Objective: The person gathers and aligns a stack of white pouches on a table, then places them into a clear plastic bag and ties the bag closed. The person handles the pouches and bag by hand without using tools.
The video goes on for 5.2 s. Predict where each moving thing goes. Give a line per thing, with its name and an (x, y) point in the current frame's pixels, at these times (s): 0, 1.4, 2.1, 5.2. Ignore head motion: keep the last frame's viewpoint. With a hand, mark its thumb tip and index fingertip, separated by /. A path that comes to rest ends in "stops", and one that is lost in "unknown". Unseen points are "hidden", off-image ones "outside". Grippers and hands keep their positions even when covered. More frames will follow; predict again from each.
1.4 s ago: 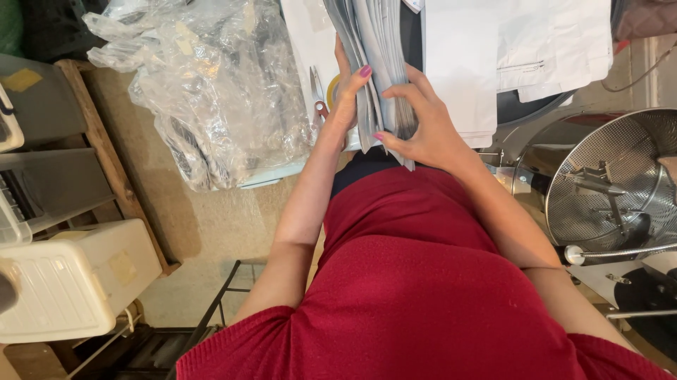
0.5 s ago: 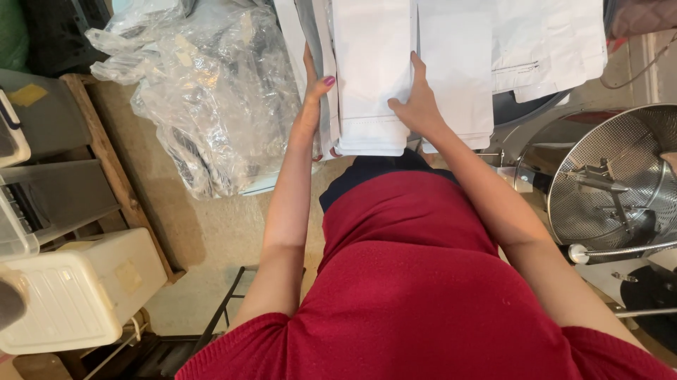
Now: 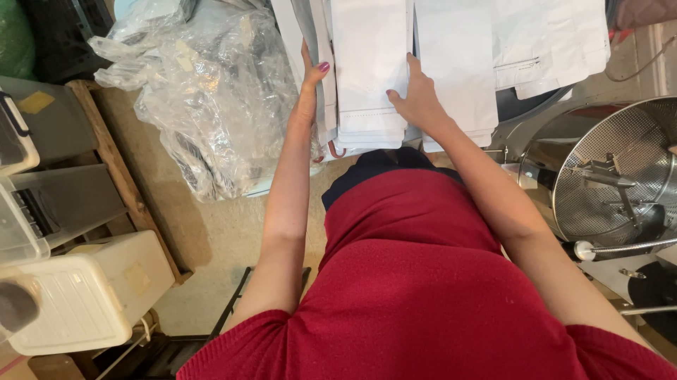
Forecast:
stack of white pouches: (368, 69) (379, 66) (409, 74) (360, 59)
left hand: (329, 60)/(303, 36) (404, 107)/(356, 32) (410, 90)/(371, 60) (387, 106)/(361, 86)
right hand: (389, 91)/(410, 56) (393, 83)/(393, 64) (425, 80)/(438, 80) outside

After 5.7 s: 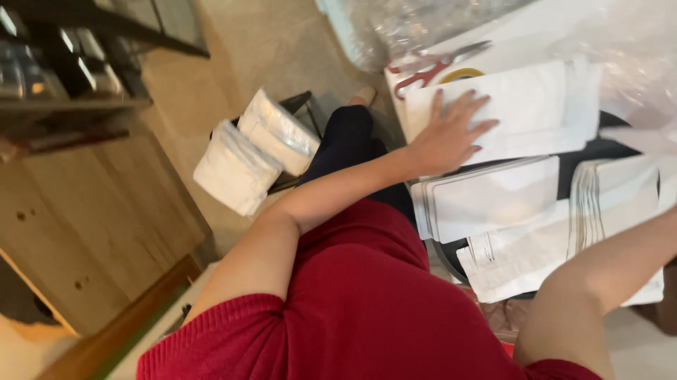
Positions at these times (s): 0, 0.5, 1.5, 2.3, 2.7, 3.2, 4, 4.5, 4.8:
stack of white pouches: (524, 253) (524, 253) (524, 253) (524, 253) (524, 253) (504, 254) (541, 255) (559, 270) (567, 276)
small spiral notebook: (619, 145) (615, 166) (434, 167) (477, 114) (479, 120) (485, 130) stops
left hand: (477, 151)/(494, 123) (430, 181)/(430, 180) (391, 191)/(390, 177) (480, 93)/(481, 68) (478, 90)/(503, 53) (466, 251)/(519, 252) (496, 244)/(542, 274) (492, 236)/(531, 270) (483, 237)/(517, 275)

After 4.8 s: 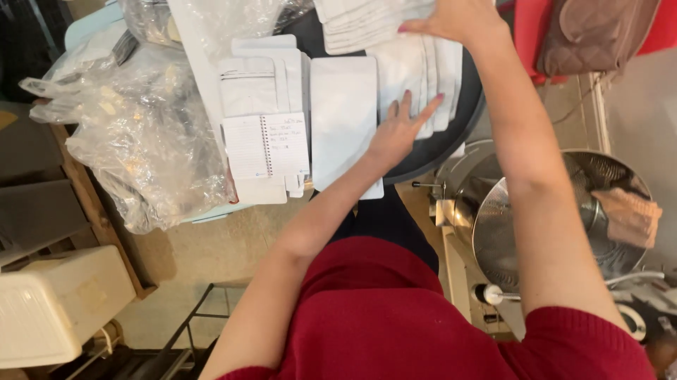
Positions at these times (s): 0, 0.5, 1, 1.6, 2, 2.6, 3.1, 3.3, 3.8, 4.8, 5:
stack of white pouches: (421, 76) (421, 76) (421, 76) (421, 76) (421, 113) (446, 92) (440, 100) (446, 96) (420, 114) (458, 119) (449, 130)
stack of white pouches: (370, 21) outside outside (406, 61) (403, 65) (415, 68) (404, 72) (433, 73) (435, 95) (482, 110) (473, 121)
small spiral notebook: (266, 146) (266, 146) (266, 146) (266, 146) (266, 146) (266, 146) (266, 146) (266, 146) (267, 151) (321, 72) (336, 50)
left hand: (398, 126)/(440, 97) (410, 129)/(434, 94) (422, 118)/(433, 93) (412, 150)/(433, 126) (414, 148)/(432, 131) (400, 182)/(407, 167) (295, 156)/(293, 142) (236, 155)/(216, 139) (266, 154)/(221, 140) unknown

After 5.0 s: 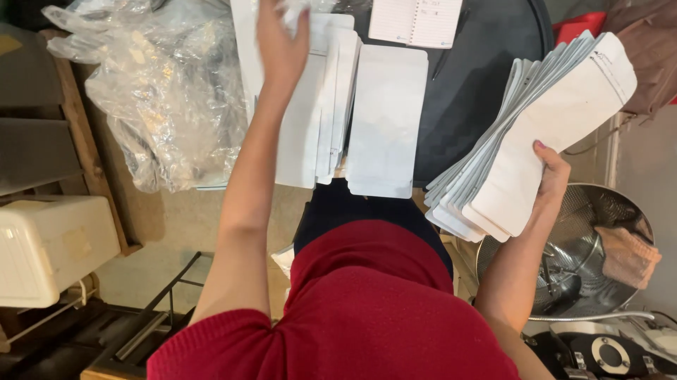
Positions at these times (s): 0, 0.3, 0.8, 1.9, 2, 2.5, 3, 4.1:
stack of white pouches: (309, 106) (305, 110) (327, 124) (316, 108) (317, 106) (316, 109) (308, 129) (403, 134)
stack of white pouches: (508, 137) (492, 131) (490, 138) (507, 129) (506, 127) (504, 130) (500, 139) (455, 92)
stack of white pouches: (540, 132) (527, 120) (498, 118) (489, 115) (489, 114) (486, 115) (489, 122) hidden
right hand: (535, 141)/(540, 151) (523, 130)/(517, 130) (496, 128)/(501, 112) (504, 113)/(533, 101) (505, 112)/(534, 101) (502, 113)/(527, 100) (510, 116)/(531, 93) (425, 117)/(426, 100)

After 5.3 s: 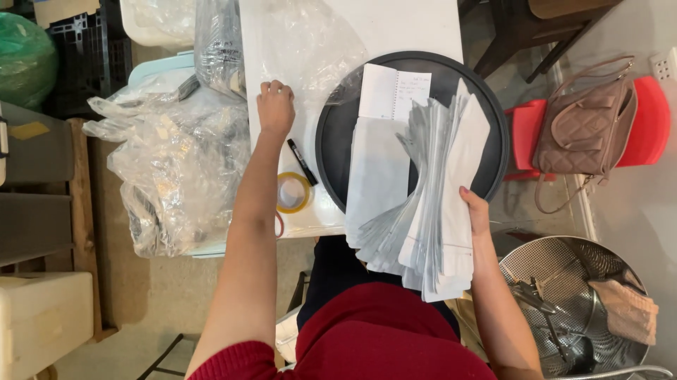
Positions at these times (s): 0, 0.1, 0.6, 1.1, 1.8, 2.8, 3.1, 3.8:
stack of white pouches: (444, 195) (436, 192) (371, 151) (303, 148) (253, 128) (263, 146) (269, 161) (333, 233)
clear plastic bag: (312, 51) (314, 49) (281, 54) (216, 49) (173, 48) (260, 86) (278, 94) (274, 92)
left hand: (288, 96)/(289, 93) (286, 84)/(287, 84) (283, 48)/(274, 56) (237, 45)/(231, 62) (247, 19)/(243, 25) unknown
right hand: (461, 182)/(446, 180) (454, 182)/(437, 179) (383, 153)/(368, 132) (308, 149)/(314, 122) (253, 129)/(269, 111) (263, 123)/(282, 101) (268, 144)/(281, 119) (333, 219)/(335, 209)

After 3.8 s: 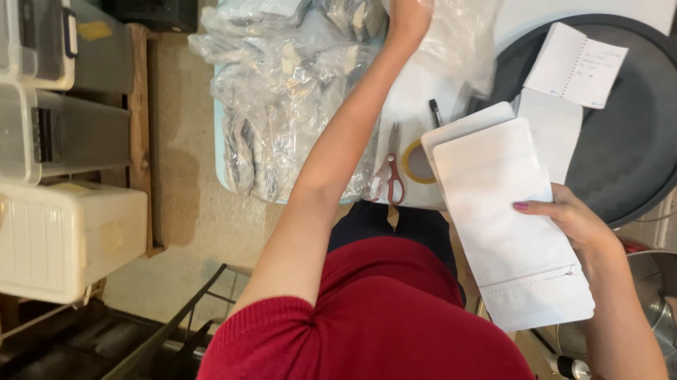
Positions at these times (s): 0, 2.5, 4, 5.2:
stack of white pouches: (506, 220) (567, 217) (488, 192) (447, 159)
clear plastic bag: (450, 42) hidden (454, 44) (485, 74)
right hand: (517, 207)/(505, 193) (589, 228)/(578, 208) (498, 185)/(491, 165) (460, 163)/(469, 148)

